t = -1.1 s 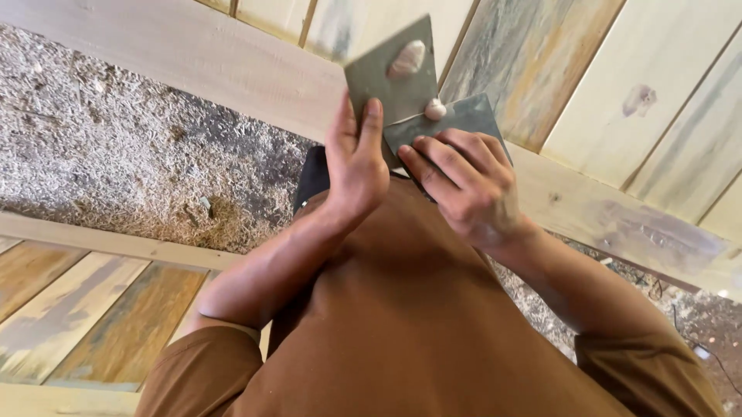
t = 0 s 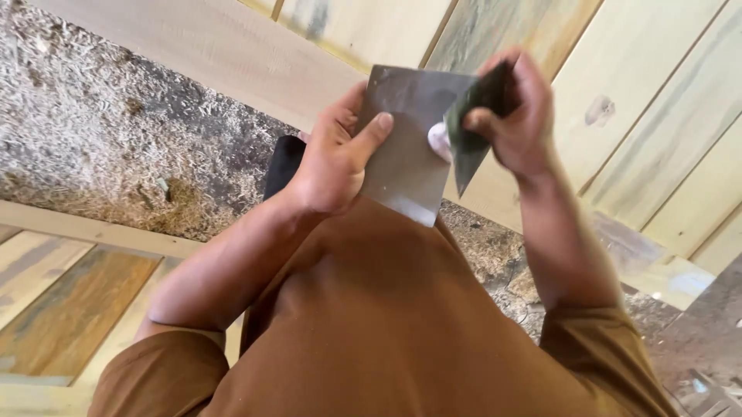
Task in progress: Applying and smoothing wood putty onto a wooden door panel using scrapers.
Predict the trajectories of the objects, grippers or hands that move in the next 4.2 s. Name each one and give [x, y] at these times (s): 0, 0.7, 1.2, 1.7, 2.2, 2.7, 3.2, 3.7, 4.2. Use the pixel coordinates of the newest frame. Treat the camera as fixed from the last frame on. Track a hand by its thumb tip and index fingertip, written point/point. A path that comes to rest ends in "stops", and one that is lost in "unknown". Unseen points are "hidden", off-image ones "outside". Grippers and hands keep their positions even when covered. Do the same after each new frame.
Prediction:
wide gray metal scraper: [412, 141] [399, 153] [380, 110] [286, 57] [171, 14] [166, 12] outside outside outside
dark green metal scraper: [473, 125] [482, 124] [438, 180] [427, 39] outside outside outside outside outside
left hand: [389, 120]/[404, 94] [359, 131]/[370, 95] [342, 121]/[335, 85] [264, 59]/[268, 36] outside outside outside outside outside
right hand: [469, 128]/[485, 90] [470, 111]/[493, 86] [425, 195]/[437, 196] [431, 34]/[426, 35] outside outside outside outside outside

